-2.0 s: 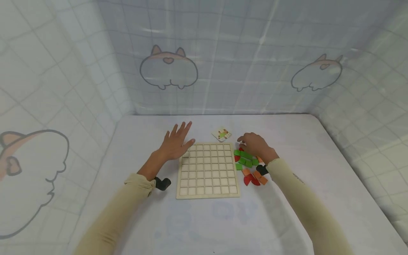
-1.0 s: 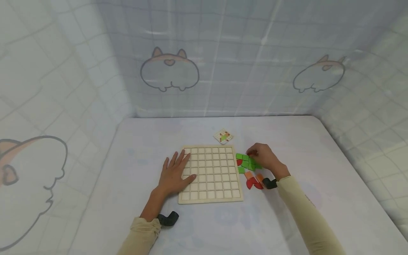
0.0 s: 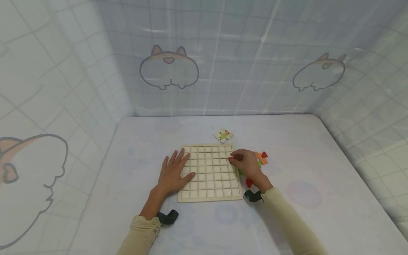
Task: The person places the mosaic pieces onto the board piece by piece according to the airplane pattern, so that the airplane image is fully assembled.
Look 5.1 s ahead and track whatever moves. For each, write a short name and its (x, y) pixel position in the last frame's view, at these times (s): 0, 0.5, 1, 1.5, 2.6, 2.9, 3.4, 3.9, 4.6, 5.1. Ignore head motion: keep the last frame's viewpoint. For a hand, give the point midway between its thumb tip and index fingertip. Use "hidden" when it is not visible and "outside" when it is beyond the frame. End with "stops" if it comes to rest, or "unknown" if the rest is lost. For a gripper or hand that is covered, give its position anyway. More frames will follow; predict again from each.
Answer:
orange square tile: (264, 161) (264, 161) (264, 162) (265, 162) (235, 168) stops
red quarter-circle tile: (239, 160) (239, 160) (239, 160) (239, 160) hidden hidden hidden (241, 162) (235, 171) (233, 174)
right hand: (226, 159) (228, 160) (247, 158) (258, 162) (231, 171) (228, 174) (232, 165) (235, 164) (231, 171) (228, 176)

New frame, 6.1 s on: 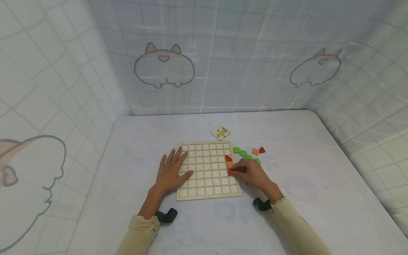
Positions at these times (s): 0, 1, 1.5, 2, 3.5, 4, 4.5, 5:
orange square tile: hidden (253, 172) (247, 167) (250, 167) (224, 168) stops
right hand: (226, 173) (245, 175) (239, 170) (243, 171) (222, 170) (239, 173) (253, 174) (265, 176)

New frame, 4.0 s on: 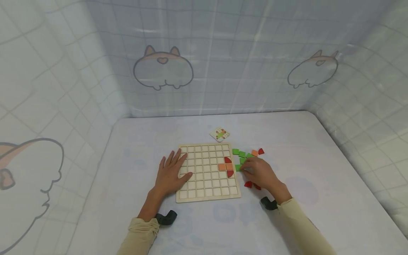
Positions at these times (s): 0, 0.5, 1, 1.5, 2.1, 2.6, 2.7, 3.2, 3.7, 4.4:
orange square tile: (266, 175) (268, 175) (269, 175) (252, 170) (224, 176) stops
right hand: (237, 173) (251, 174) (262, 176) (243, 174) (218, 180) (222, 179) (221, 179) (225, 178) (233, 173) (228, 169)

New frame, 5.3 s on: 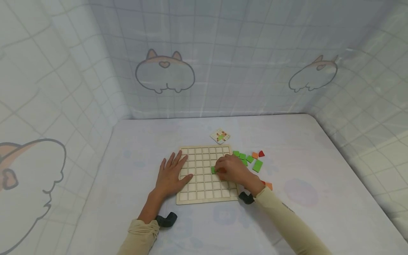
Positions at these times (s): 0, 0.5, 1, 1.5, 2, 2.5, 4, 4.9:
green square tile: (245, 163) (244, 164) (243, 165) (244, 167) (236, 168) (217, 177) stops
red quarter-circle tile: (249, 188) (249, 188) (249, 188) (249, 188) (249, 188) hidden (249, 187) (241, 168)
right hand: (211, 173) (219, 172) (233, 169) (238, 170) (230, 171) (212, 180) (239, 188) (232, 172)

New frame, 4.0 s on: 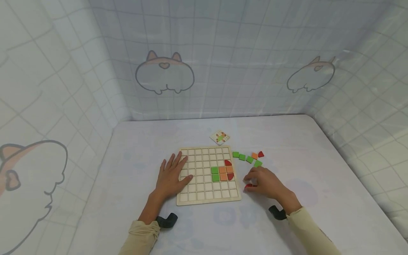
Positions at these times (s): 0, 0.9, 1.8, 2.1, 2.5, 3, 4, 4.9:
red quarter-circle tile: (249, 186) (241, 167) (207, 159) stops
orange square tile: (254, 156) (254, 156) (254, 156) (254, 156) (254, 156) (253, 155) (250, 153) (208, 164)
right hand: (239, 188) (232, 172) (200, 159) (203, 160) (220, 162) (238, 158) (242, 156) (200, 170)

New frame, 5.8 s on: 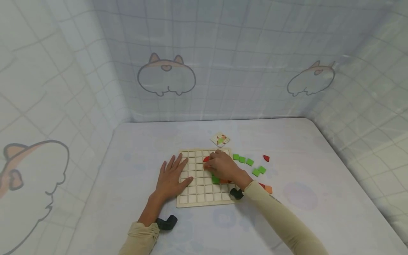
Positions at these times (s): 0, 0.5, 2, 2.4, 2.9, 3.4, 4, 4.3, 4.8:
green square tile: (242, 159) hidden (232, 160) (210, 171) stops
right hand: (200, 170) (213, 167) (223, 163) (204, 173) (207, 176) (223, 172) (239, 165) (244, 165) (240, 164)

